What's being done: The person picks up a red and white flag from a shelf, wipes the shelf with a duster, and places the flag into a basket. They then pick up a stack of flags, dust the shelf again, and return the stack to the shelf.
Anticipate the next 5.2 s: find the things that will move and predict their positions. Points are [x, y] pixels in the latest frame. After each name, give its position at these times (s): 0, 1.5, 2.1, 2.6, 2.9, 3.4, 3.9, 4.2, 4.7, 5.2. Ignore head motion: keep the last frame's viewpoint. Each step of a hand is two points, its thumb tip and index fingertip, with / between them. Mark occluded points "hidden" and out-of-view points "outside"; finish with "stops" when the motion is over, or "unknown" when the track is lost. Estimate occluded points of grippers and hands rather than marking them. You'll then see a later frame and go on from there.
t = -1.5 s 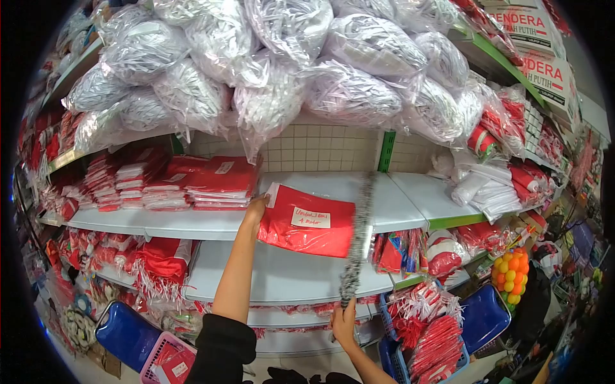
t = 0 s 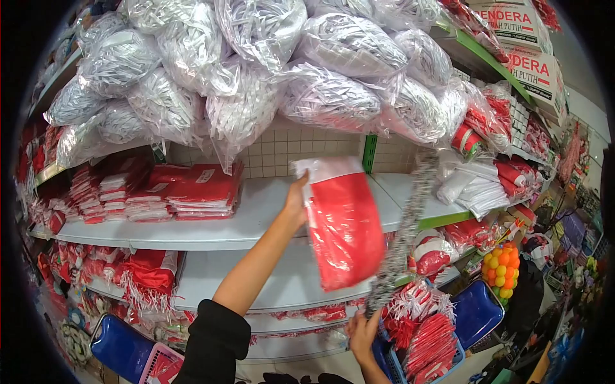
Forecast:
grey fluffy duster: [405, 240] [324, 245] [283, 239] [330, 217] [358, 208] stops
red and white flag in plastic packet: [341, 223] [306, 229] [302, 217] [299, 222] [299, 222] [299, 232] [279, 244] [239, 228] [203, 186] [203, 183]
left hand: [308, 169]/[325, 173] [273, 195]/[277, 195] [252, 196]/[263, 194] [266, 195]/[266, 191] [268, 199]/[268, 193] [282, 198]/[293, 190] [212, 230]/[209, 214] [167, 251]/[195, 252] [161, 198]/[170, 198] [158, 204]/[173, 209]
right hand: [358, 311]/[378, 298] [319, 303]/[321, 303] [322, 291]/[322, 281] [344, 285]/[344, 274] [367, 239]/[372, 228] [309, 224]/[313, 199] [304, 205]/[276, 202] [254, 184]/[228, 184] [229, 165]/[232, 165] [189, 205]/[195, 199]

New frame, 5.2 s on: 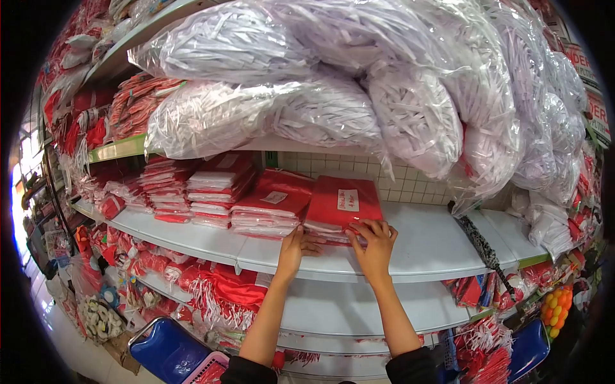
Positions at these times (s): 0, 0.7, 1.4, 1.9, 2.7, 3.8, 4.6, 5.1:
red and white flag in plastic packet: outside outside outside outside outside [181, 376] [324, 341] [449, 285]
left hand: [299, 225]/[313, 231] [320, 239]/[310, 213] [290, 346]/[286, 330] unknown
right hand: [350, 233]/[356, 226] [350, 228]/[356, 222] [316, 337]/[309, 325] outside outside [170, 377]/[163, 363] [382, 342]/[382, 324] [497, 284]/[495, 273]

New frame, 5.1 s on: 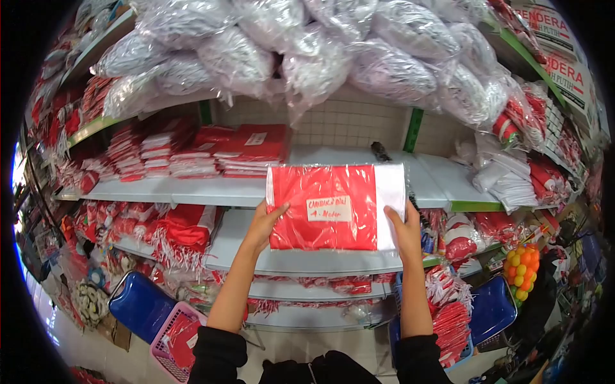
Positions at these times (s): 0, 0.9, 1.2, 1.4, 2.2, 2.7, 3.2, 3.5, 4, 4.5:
grey fluffy duster: [384, 159] [365, 196] [368, 207] [345, 213] [335, 197] [378, 206] [382, 200] [319, 204] [368, 222] [410, 224]
red and white flag in plastic packet: [335, 207] [349, 187] [347, 188] [349, 190] [347, 191] [343, 192] [343, 189] [344, 187] [345, 186] [352, 187]
left hand: [288, 204]/[289, 196] [312, 159]/[323, 167] [305, 157]/[318, 166] [292, 154]/[319, 168] [285, 152]/[318, 164] [283, 152]/[305, 156] [289, 154]/[307, 160] [271, 158]/[302, 161] [313, 164]/[309, 164] [359, 195]/[361, 167]
right hand: [389, 208]/[389, 198] [367, 251]/[377, 231] [361, 261]/[373, 244] [361, 273]/[369, 253] [351, 255]/[355, 235] [394, 260]/[404, 236] [390, 253]/[401, 233] [331, 256]/[341, 244] [369, 280]/[379, 268] [404, 281]/[404, 287]

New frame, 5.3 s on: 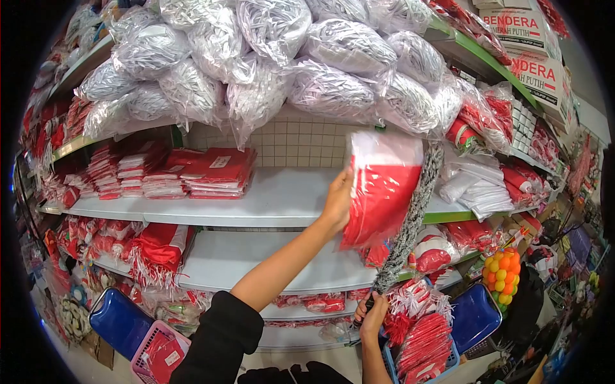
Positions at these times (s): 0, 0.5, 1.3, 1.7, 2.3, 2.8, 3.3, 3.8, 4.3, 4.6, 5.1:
grey fluffy duster: [410, 226] [320, 231] [305, 217] [295, 227] [284, 226] [346, 216] [296, 231] [360, 192] stops
red and white flag in plastic packet: [381, 190] [314, 215] [314, 219] [311, 207] [306, 207] [303, 209] [311, 212] [311, 214] [301, 217] [269, 199] [241, 185]
left hand: [349, 170]/[361, 168] [284, 178]/[293, 179] [283, 182]/[292, 183] [272, 183]/[279, 180] [267, 186]/[271, 182] [267, 185]/[272, 181] [268, 186]/[274, 182] [272, 182]/[279, 181] [272, 163]/[292, 173] [244, 156]/[265, 163] [192, 194]/[202, 186]
right hand: [376, 292]/[369, 297] [327, 289]/[329, 297] [321, 255]/[316, 265] [321, 279]/[326, 282] [321, 275]/[325, 269] [337, 273]/[343, 266] [332, 281]/[338, 274] [369, 222]/[378, 213] [294, 209]/[309, 185] [280, 189]/[273, 185] [266, 160]/[257, 156]

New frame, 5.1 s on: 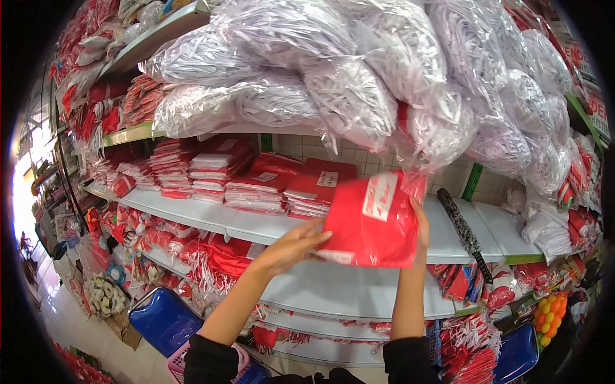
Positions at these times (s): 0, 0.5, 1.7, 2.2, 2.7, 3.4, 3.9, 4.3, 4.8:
red and white flag in plastic packet: [373, 219] [325, 179] stops
red and white flag in plastic packet: [211, 363] [211, 363] [211, 363] [211, 363] [211, 363] [211, 363] [196, 356] [213, 346] [287, 300]
left hand: [329, 233]/[330, 218] [301, 189]/[295, 176] [273, 277]/[274, 263] outside outside outside [191, 364]/[206, 361] [184, 344]/[201, 344] [216, 292]/[238, 293]
right hand: [413, 199]/[399, 190] [337, 197]/[340, 190] [305, 307]/[302, 301] outside [266, 364]/[269, 361] [229, 364]/[227, 362] [180, 364]/[178, 362] [221, 312]/[223, 308] [343, 294]/[344, 287]

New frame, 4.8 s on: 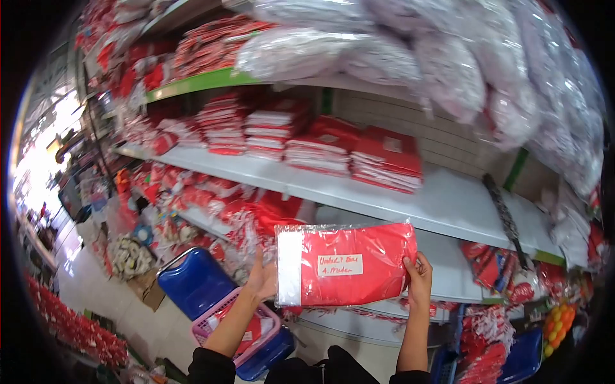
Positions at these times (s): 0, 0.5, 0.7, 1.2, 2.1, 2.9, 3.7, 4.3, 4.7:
grey fluffy duster: [506, 221] [506, 221] [506, 221] [531, 224] [463, 237] [486, 236] [479, 236] [491, 257] [513, 273]
red and white flag in plastic packet: [344, 264] [476, 213] [473, 216] [466, 217] [463, 219] [466, 220] [463, 219] [470, 224] [475, 225]
left hand: [275, 251]/[297, 254] [440, 204]/[437, 190] [443, 201]/[441, 189] [444, 203]/[444, 190] [444, 202]/[435, 186] [440, 183]/[439, 188] [432, 176]/[428, 184] [450, 202]/[446, 179] [489, 242]/[489, 220]
right hand: [406, 259]/[407, 253] [528, 223]/[531, 211] [521, 228]/[526, 214] [520, 254]/[527, 251] [476, 290]/[472, 288] [509, 282]/[510, 278] [460, 292]/[462, 286] [472, 313]/[479, 307] [485, 314]/[488, 310]

